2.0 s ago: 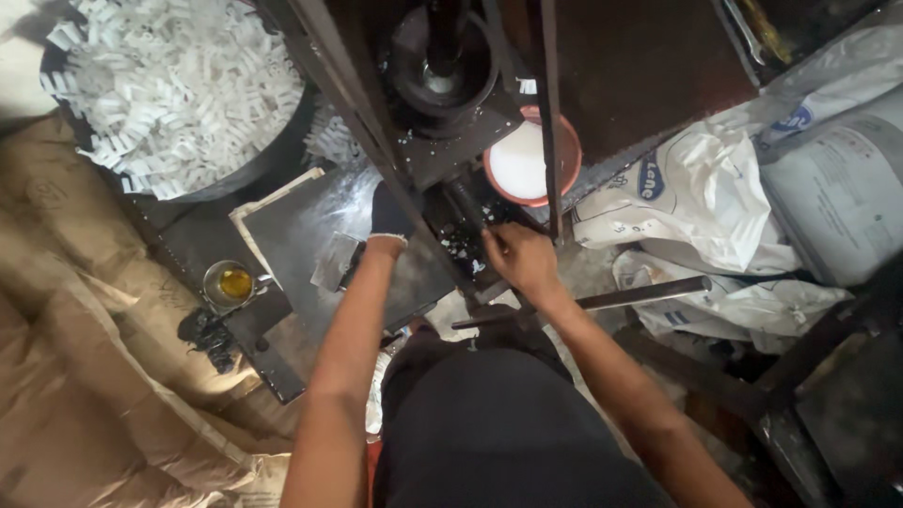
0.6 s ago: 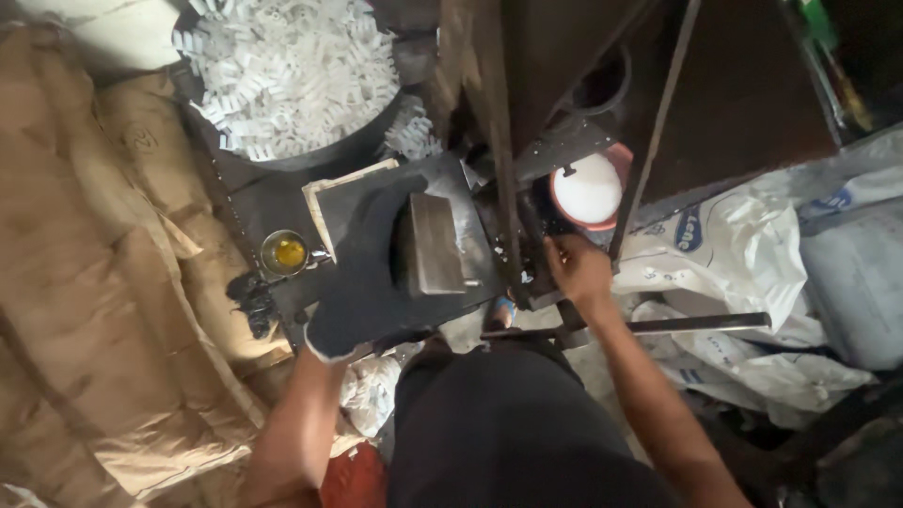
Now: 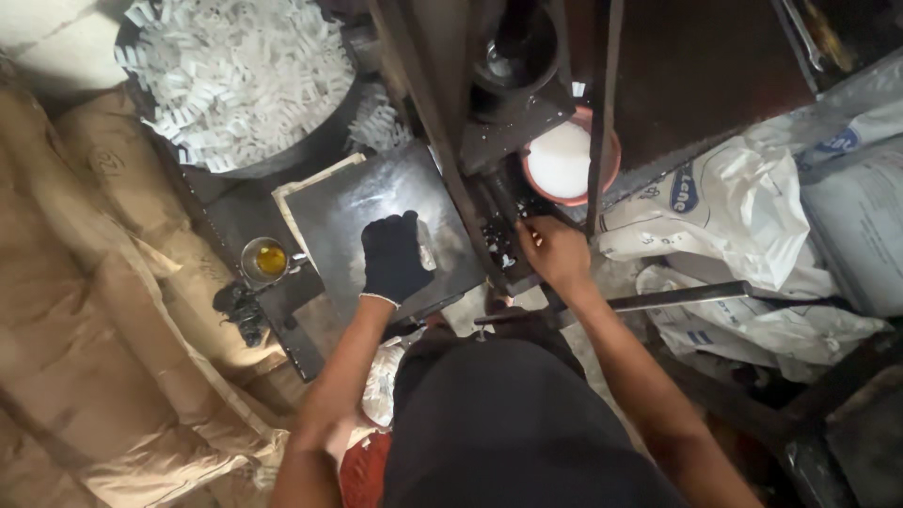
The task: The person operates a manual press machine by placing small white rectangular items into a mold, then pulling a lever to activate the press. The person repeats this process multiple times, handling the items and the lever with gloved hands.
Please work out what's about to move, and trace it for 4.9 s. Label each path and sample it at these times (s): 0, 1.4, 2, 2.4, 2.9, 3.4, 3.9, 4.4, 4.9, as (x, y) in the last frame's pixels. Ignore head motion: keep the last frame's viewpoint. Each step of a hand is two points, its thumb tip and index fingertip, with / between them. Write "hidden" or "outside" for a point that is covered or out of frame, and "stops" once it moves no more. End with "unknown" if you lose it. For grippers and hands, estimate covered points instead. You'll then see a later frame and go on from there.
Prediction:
steel mold block with pins: (422, 247) (368, 261) (344, 271) (354, 272) (368, 266) (368, 266) (353, 268) (374, 238) (424, 149)
flat steel mold half: hidden hidden hidden hidden hidden (442, 206) (409, 265) (402, 234) (450, 139)
left hand: (426, 264)/(415, 222) (350, 255)/(342, 245) (385, 288)/(329, 262) (381, 276)/(352, 265) (465, 220)/(442, 199) (443, 221)/(432, 208) (356, 286)/(345, 271) (401, 254)/(368, 226) (443, 164)/(407, 136)
right hand: (520, 225)/(526, 223) (441, 269)/(437, 271) (367, 239)/(328, 215) (371, 251)/(354, 245) (525, 240)/(529, 234) (510, 263)/(510, 257) (402, 265)/(417, 236) (477, 262)/(474, 255) (536, 207)/(542, 210)

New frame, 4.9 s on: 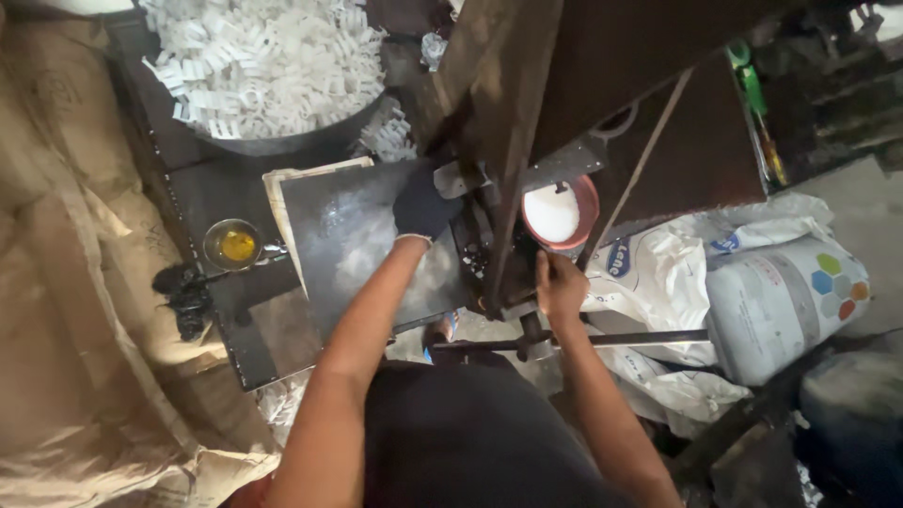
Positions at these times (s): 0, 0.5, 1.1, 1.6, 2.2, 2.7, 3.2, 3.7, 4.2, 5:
long metal T-bar clamp handle: (535, 343) (535, 343) (542, 355) (513, 337) (548, 339) (565, 341) (577, 350) stops
left hand: (462, 197)/(431, 163) (472, 193)/(459, 171) (374, 332)/(369, 319) (442, 387)/(417, 363) (468, 364)/(457, 361) (492, 327)/(468, 304) (514, 247)/(514, 259) (512, 257)/(514, 257) (516, 255)/(515, 257) (521, 254)/(521, 259)
right hand: (542, 254)/(546, 258) (540, 261)/(541, 264) (594, 352)/(600, 335) (518, 324)/(500, 330) (716, 247)/(701, 265) (667, 249)/(666, 258) unknown

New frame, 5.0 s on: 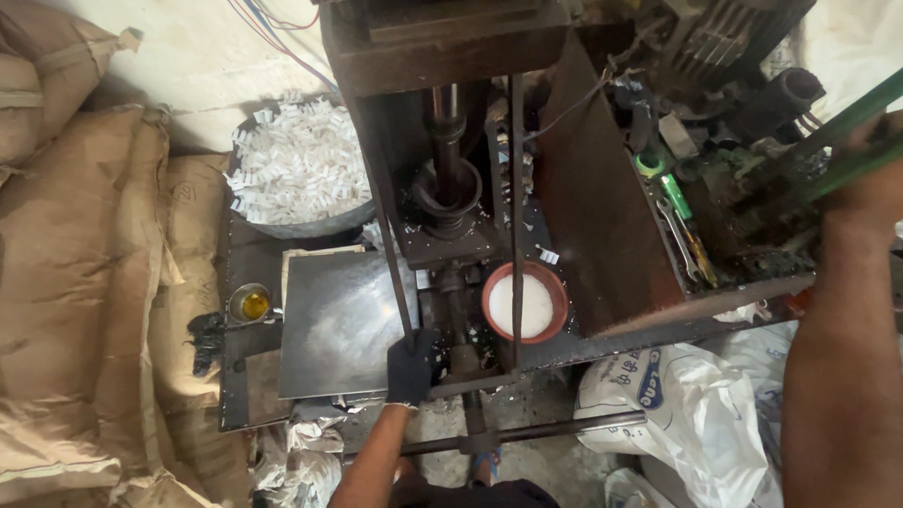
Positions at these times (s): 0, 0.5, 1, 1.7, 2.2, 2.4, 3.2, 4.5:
long metal T-bar clamp handle: (480, 442) (480, 442) (480, 442) (477, 442) (480, 438) (481, 436) (469, 441) (431, 413)
green press lever: (835, 176) (825, 193) (843, 175) (843, 175) hidden hidden hidden hidden
left hand: (428, 330)/(435, 337) (428, 329)/(435, 338) (423, 347)/(421, 339) (385, 462)/(375, 459) (387, 456)/(378, 455) (395, 445)/(388, 443) (368, 352)/(375, 357) (352, 308)/(331, 283)
right hand: (869, 128)/(856, 142) (858, 138)/(875, 134) outside/(900, 182) (861, 298)/(867, 306) (668, 393)/(650, 411) (675, 400)/(650, 417) (338, 434)/(352, 439) (457, 306)/(452, 296)

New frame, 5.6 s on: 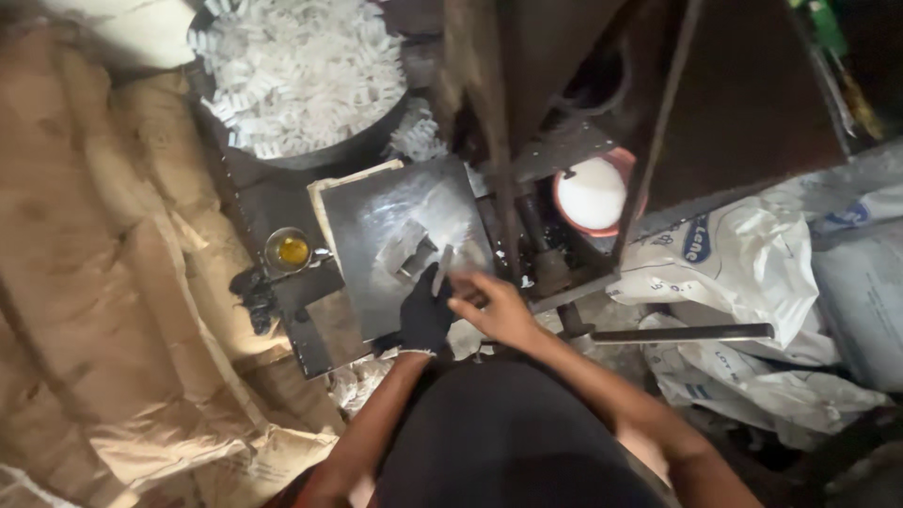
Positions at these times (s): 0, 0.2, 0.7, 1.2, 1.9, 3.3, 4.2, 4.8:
steel mold block with pins: (404, 251) (404, 251) (404, 251) (410, 263) (429, 229) (398, 265) (382, 262) (385, 267)
flat steel mold half: (443, 268) (456, 226) hidden hidden hidden hidden hidden hidden
left hand: (451, 285)/(436, 261) (462, 243)/(454, 226) (478, 192)/(473, 186) (428, 294)/(396, 231) (432, 257)/(425, 210) (379, 242)/(374, 234) (383, 296)/(354, 271) (394, 278)/(371, 266)
right hand: (456, 303)/(462, 269) (527, 264)/(528, 257) (549, 242)/(552, 237) (544, 244)/(548, 241) (545, 242)/(548, 237) (409, 270)/(415, 276) (407, 205)/(404, 210) (395, 248)/(381, 245)

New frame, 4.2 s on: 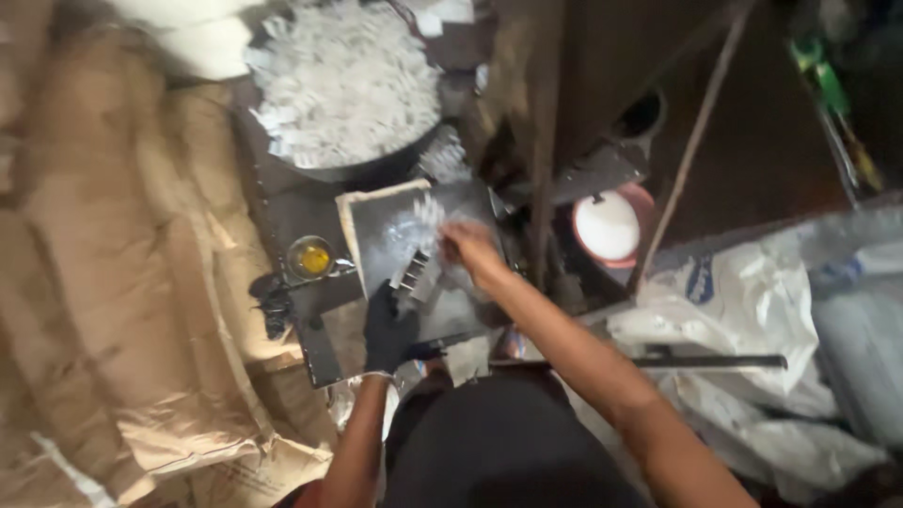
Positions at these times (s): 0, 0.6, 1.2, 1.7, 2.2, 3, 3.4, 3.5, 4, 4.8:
steel mold block with pins: (412, 277) (417, 281) (426, 275) (426, 275) (426, 275) (475, 228) (506, 192) (508, 193) hidden hidden
flat steel mold half: hidden hidden hidden (511, 228) (465, 286) (488, 234) (522, 187) (524, 186) hidden hidden
left hand: (410, 309)/(385, 282) (425, 292)/(404, 278) (503, 270)/(490, 252) (516, 234)/(506, 225) (420, 312)/(402, 295) (482, 254)/(459, 215) (510, 210)/(484, 188) (507, 211)/(484, 191) (525, 204)/(518, 187) (469, 385)/(456, 369)
right hand: (446, 224)/(442, 228) (431, 262)/(417, 258) (581, 278)/(583, 274) (583, 284)/(587, 280) (454, 292)/(474, 258) (587, 275)/(589, 269) (588, 259)/(593, 259) (587, 260)/(592, 261) (587, 262)/(591, 260) (549, 342)/(536, 341)

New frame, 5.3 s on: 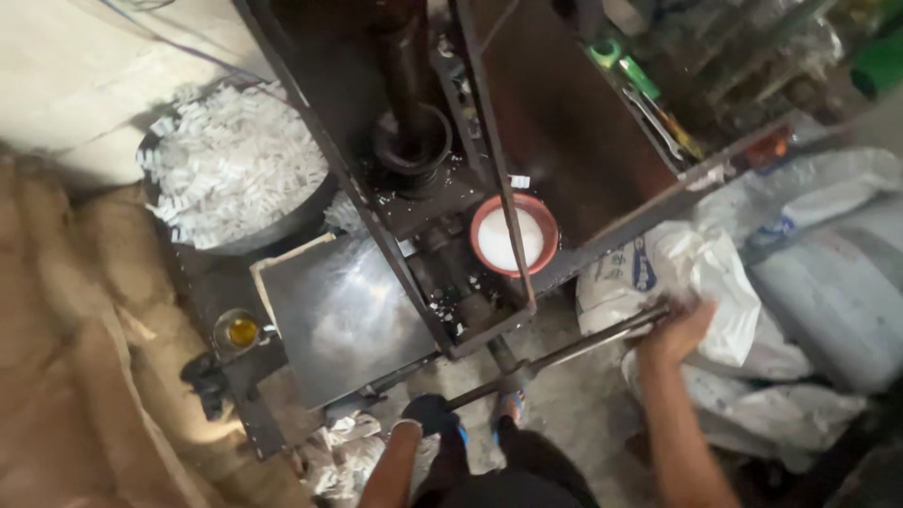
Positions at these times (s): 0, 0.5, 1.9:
left hand: (458, 424)/(446, 416) (441, 424)/(428, 421) (429, 291)/(440, 296)
right hand: (692, 294)/(673, 286) (644, 264)/(651, 281) outside

